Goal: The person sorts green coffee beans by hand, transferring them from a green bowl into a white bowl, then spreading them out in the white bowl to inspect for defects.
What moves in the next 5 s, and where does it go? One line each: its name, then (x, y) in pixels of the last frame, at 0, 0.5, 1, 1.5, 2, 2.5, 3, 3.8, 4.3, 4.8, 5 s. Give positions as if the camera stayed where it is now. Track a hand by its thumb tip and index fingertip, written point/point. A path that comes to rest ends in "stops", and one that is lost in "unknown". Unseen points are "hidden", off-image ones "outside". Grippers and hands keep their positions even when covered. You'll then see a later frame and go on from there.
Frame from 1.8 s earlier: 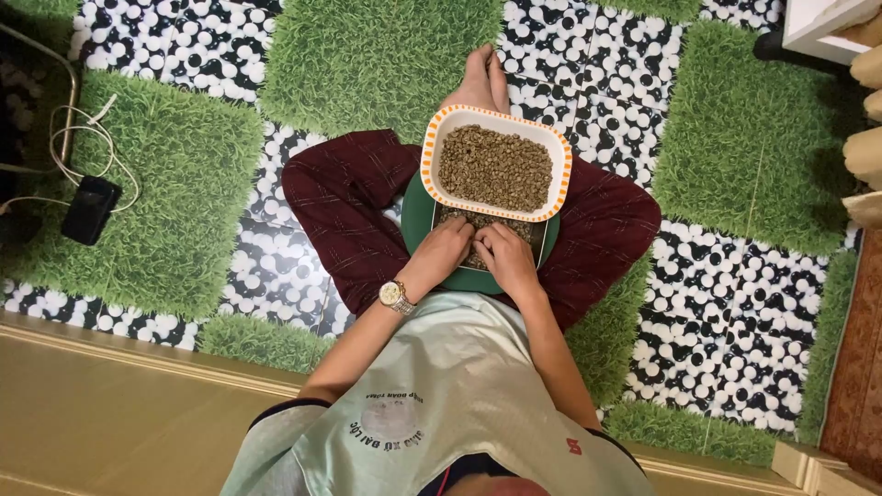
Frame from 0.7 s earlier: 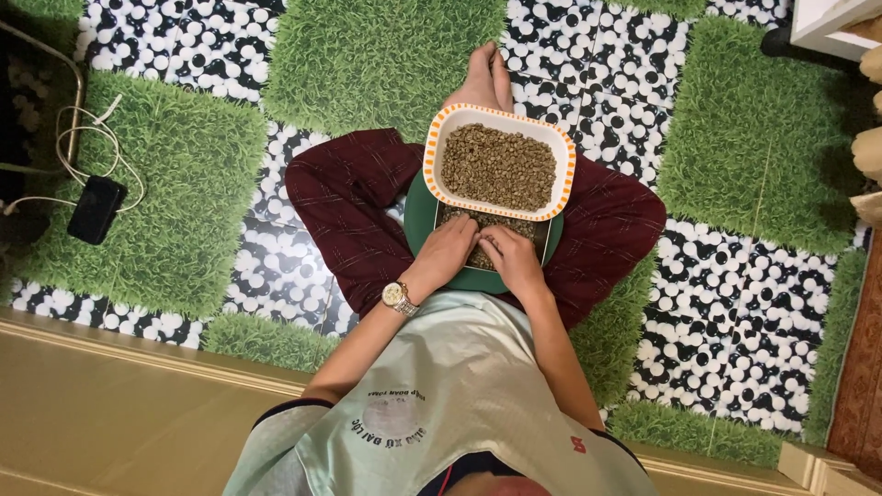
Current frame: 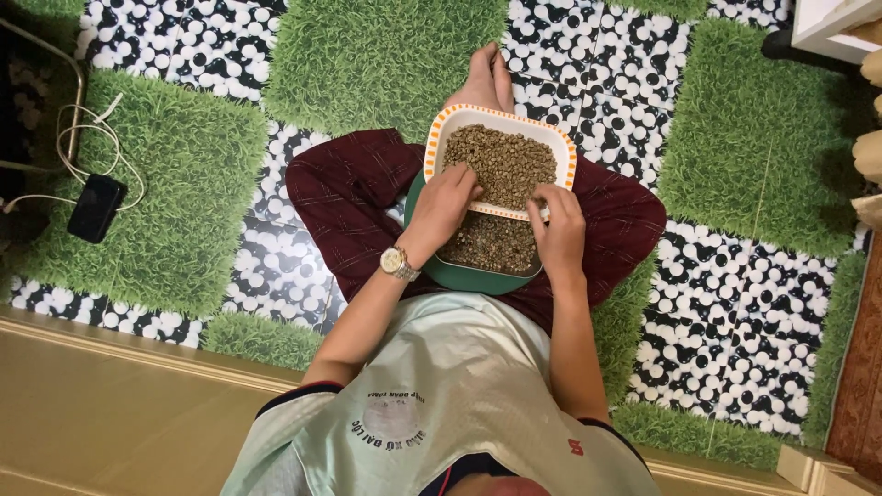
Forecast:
left hand: (482, 187)/(466, 189) (479, 154)/(471, 146) (484, 175)/(475, 166) (476, 244)/(475, 207) (484, 236)/(490, 209) (476, 244)/(497, 216) (481, 247)/(499, 222) (483, 248)/(499, 227) (489, 246)/(495, 236) (483, 239)/(496, 229) (484, 239)/(499, 220)
right hand: (530, 200)/(534, 193) (486, 237)/(495, 215) (482, 238)/(486, 224) (491, 249)/(516, 214) (498, 241)/(509, 213) (504, 242)/(501, 221) (502, 247)/(501, 233) (504, 247)/(501, 233) (505, 242)/(498, 231) stops

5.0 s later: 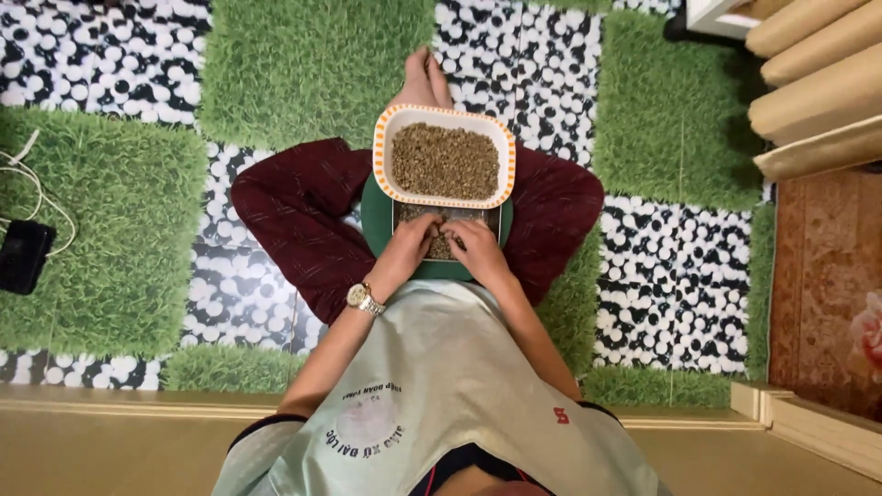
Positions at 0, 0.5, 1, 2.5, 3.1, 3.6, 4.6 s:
left hand: (431, 243)/(442, 221) (432, 237)/(441, 215) (427, 235)/(444, 218) (417, 201)/(411, 199) (423, 224)/(428, 216) (420, 220)/(424, 222) (436, 223)/(428, 225)
right hand: (452, 240)/(441, 228) (454, 235)/(444, 226) (453, 232)/(444, 224) (442, 136)/(434, 126) (443, 233)/(444, 218) (438, 231)/(438, 224) (439, 156)/(437, 150)

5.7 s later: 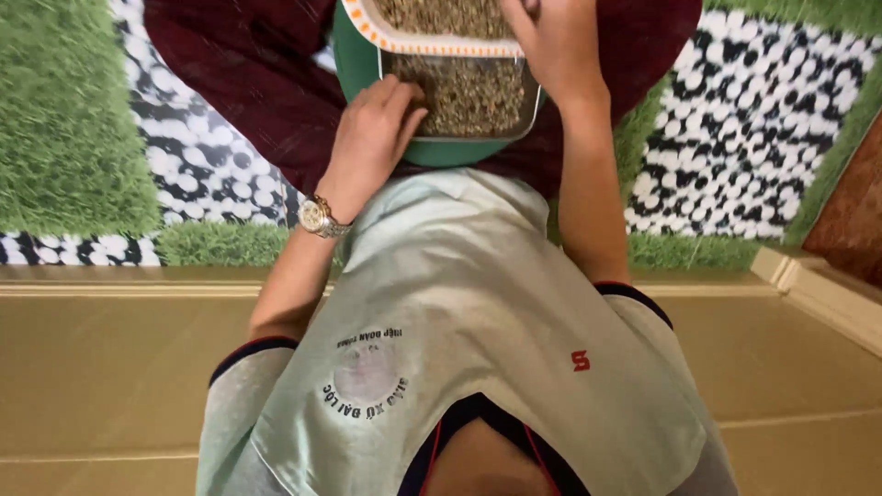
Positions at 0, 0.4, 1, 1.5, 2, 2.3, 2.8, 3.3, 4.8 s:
left hand: (419, 112)/(415, 99) (437, 99)/(431, 87) unknown
right hand: outside/(527, 10) (474, 103)/(472, 87) (477, 105)/(480, 90) (476, 104)/(479, 84) (462, 97)/(460, 73) (459, 101)/(460, 87) (459, 101)/(460, 86) (451, 96)/(458, 89) (456, 66)/(442, 58)

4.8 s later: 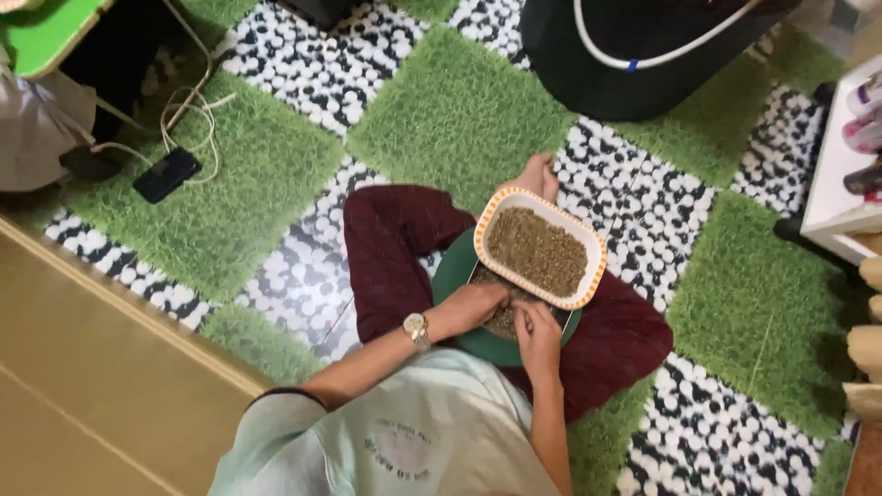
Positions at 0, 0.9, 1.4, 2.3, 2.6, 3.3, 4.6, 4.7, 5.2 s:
left hand: (494, 309)/(503, 306) (502, 255)/(510, 253) (499, 312)/(508, 305) (510, 321)/(517, 314) (511, 321)/(516, 316) (527, 255)/(529, 251) (491, 309)/(501, 305) stops
right hand: (521, 314)/(514, 307) (568, 268)/(573, 260) (519, 320)/(523, 311) (524, 327)/(528, 321) (525, 324)/(531, 323) (560, 265)/(563, 255) (507, 323)/(511, 312) stops

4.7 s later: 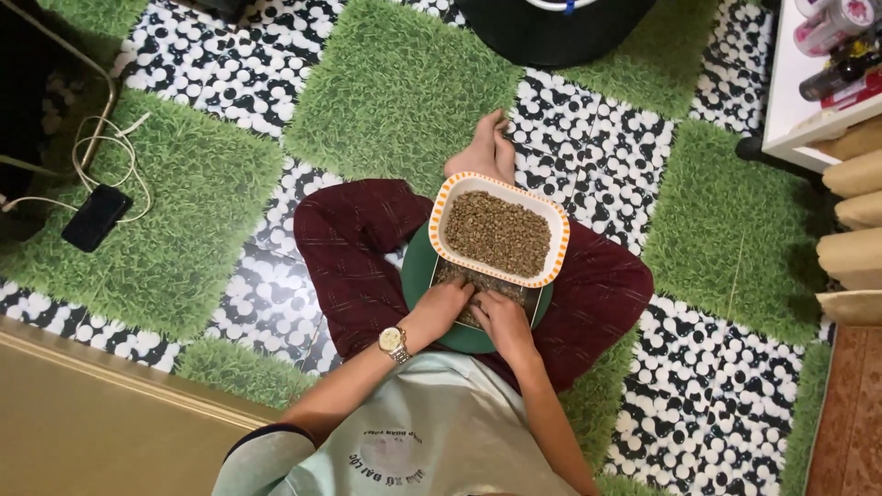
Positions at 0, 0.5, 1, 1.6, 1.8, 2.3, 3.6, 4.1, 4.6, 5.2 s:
left hand: (457, 298)/(469, 290) (460, 296)/(470, 290) (468, 298)/(473, 291) (462, 307)/(474, 297) (470, 312)/(479, 305) (474, 250)/(481, 245) (480, 310)/(474, 308) (481, 311)/(478, 307) (481, 314)/(480, 306) (488, 308)/(483, 306)
right hand: (476, 308)/(476, 299) (479, 308)/(479, 305) (480, 306)/(481, 304) (483, 318)/(485, 313) (490, 313)/(490, 311) (528, 282)/(533, 278) (494, 313)/(494, 313) (497, 313)/(497, 314) stops

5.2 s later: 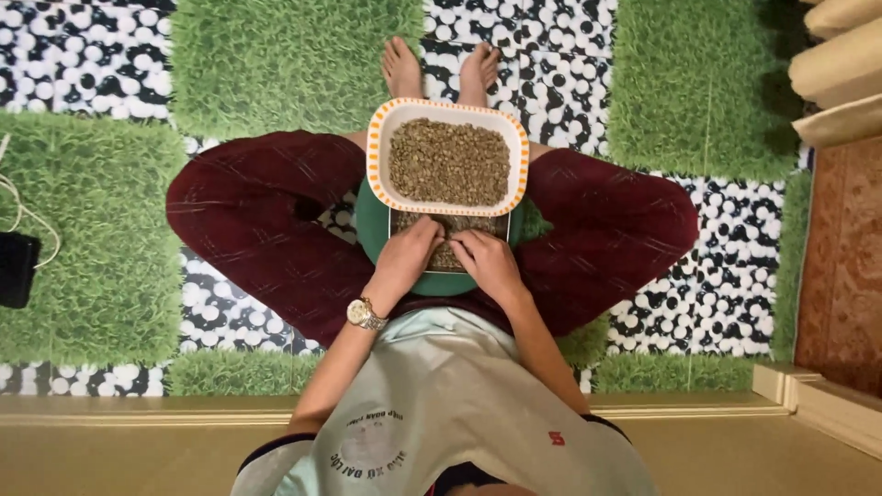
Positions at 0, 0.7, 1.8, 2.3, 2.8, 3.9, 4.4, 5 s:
left hand: (442, 242)/(436, 241) (445, 223)/(441, 221) (375, 143)/(376, 129) (392, 234)/(391, 236) (393, 237)/(389, 239) (421, 244)/(419, 246) (405, 246)/(421, 226) (415, 249)/(416, 236)
right hand: (456, 242)/(452, 238) (493, 183)/(493, 173) (514, 166)/(525, 144) (499, 234)/(501, 219) (441, 228)/(438, 219) (454, 227)/(456, 211) (433, 251)/(433, 234) (432, 248)/(434, 239)

